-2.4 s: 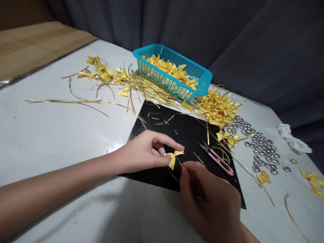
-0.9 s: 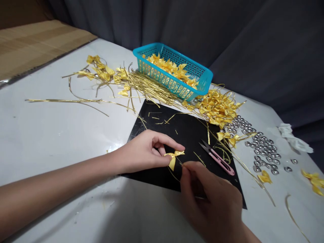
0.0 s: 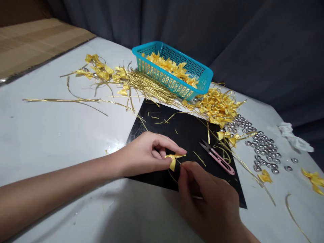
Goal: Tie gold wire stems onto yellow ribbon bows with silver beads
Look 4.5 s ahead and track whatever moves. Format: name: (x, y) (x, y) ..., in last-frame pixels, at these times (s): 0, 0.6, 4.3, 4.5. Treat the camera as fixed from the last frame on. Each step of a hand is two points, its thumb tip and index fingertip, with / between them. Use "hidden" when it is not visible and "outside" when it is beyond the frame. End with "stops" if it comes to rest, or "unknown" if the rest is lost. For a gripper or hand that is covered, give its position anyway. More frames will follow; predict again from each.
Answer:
yellow ribbon bow: (174, 159) (175, 158) (172, 151) (172, 155)
needle with yellow thread: (179, 163) (179, 162) (219, 161) (201, 155)
left hand: (172, 164)/(185, 156) (174, 160)/(187, 154) (165, 160)/(174, 168) (159, 148)/(167, 157)

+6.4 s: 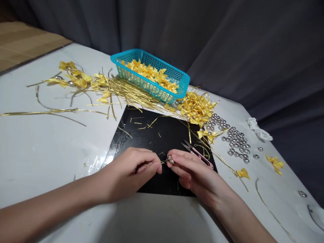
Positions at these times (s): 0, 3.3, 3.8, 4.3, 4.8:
needle with yellow thread: (164, 161) (198, 169) (198, 163) (183, 183) (169, 173)
silver bead: (170, 160) (158, 168) (161, 160) hidden hidden
left hand: (157, 166)/(158, 178) (162, 159)/(164, 153) (159, 157)/(160, 151) (159, 156)/(163, 152) (159, 155)/(158, 152)

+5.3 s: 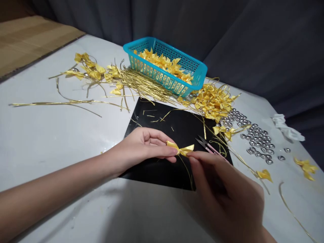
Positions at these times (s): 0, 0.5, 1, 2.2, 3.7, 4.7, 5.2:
yellow ribbon bow: (180, 150) (179, 150) (180, 151) (180, 148) (191, 151) (185, 168) (184, 177)
needle with yellow thread: (188, 169) (188, 168) (188, 167) (182, 157) (184, 180) (187, 179) (188, 155)
left hand: (182, 151)/(178, 150) (181, 153)/(178, 149) (181, 153)/(176, 150) (180, 152)/(179, 151) (175, 167)/(192, 164) (181, 171)/(188, 181) (179, 177)/(182, 184)
right hand: (193, 162)/(187, 158) (192, 162)/(187, 159) (192, 162)/(186, 160) (188, 164)/(182, 165) (190, 168)/(181, 163) (189, 154)/(186, 159) (188, 155)/(182, 165)

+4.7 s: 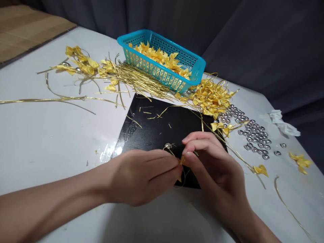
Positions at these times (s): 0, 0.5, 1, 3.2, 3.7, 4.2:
yellow ribbon bow: (182, 165) (181, 176) (181, 163) (171, 145) (171, 144) (167, 132)
needle with yellow thread: (184, 177) (185, 153) (178, 152) hidden hidden (174, 164)
silver bead: (168, 146) (167, 146) (166, 146) hidden (169, 148) (170, 137)
left hand: (177, 169)/(185, 179) (175, 176)/(178, 182) (174, 164)/(181, 171) (162, 150)/(168, 156) (158, 149)/(168, 150) (168, 135)/(163, 135)
right hand: (186, 151)/(183, 157) (185, 153)/(179, 162) (182, 148)/(175, 154) unknown

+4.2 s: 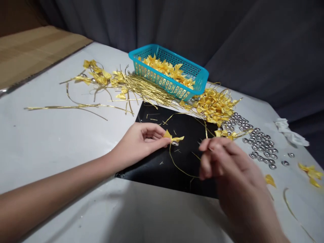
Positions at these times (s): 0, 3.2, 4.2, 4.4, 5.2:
yellow ribbon bow: (173, 138) (171, 143) (168, 136) (166, 134) (160, 132)
needle with yellow thread: (180, 169) hidden (185, 149) stops
silver bead: (175, 143) hidden (167, 134) (166, 133) (163, 130)
left hand: (174, 141)/(169, 142) (172, 140)/(164, 142) (159, 132)/(161, 134) (157, 129)/(160, 127) (148, 102)/(155, 103)

